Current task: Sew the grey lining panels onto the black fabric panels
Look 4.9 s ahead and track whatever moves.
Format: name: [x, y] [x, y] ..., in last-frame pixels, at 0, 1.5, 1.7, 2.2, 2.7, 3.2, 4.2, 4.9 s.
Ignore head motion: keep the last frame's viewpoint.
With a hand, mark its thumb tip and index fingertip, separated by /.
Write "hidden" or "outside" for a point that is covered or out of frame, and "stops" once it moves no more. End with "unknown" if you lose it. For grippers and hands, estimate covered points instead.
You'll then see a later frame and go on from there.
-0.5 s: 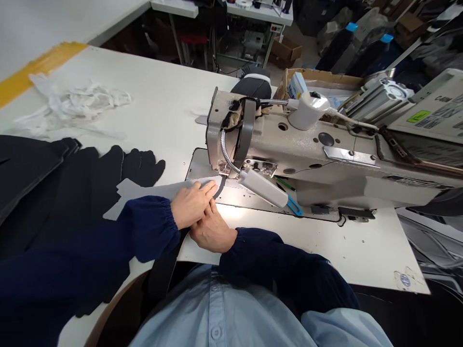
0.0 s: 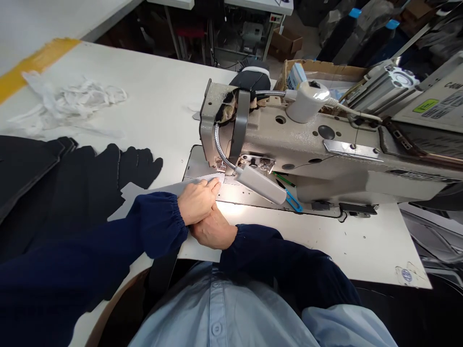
grey lining panel: [174, 189] [177, 181] [184, 174] [191, 170] [199, 172] [200, 168] [199, 146] [202, 135]
black fabric panel: [166, 264] [195, 241] [199, 233] [205, 218] [213, 205] [215, 210] [220, 187] [217, 175]
left hand: [207, 198]/[212, 197] [207, 188]/[214, 180] [189, 187]/[206, 184] [187, 191]/[198, 191] [191, 208]/[201, 207] [202, 210]/[209, 211] [214, 183]/[217, 187] [200, 164]/[211, 158]
right hand: [191, 224]/[187, 216] [206, 233]/[204, 214] [205, 235]/[203, 216] [202, 244]/[205, 215] [210, 229]/[208, 221] [207, 237]/[206, 235] [201, 214]/[204, 199] [200, 202]/[204, 186]

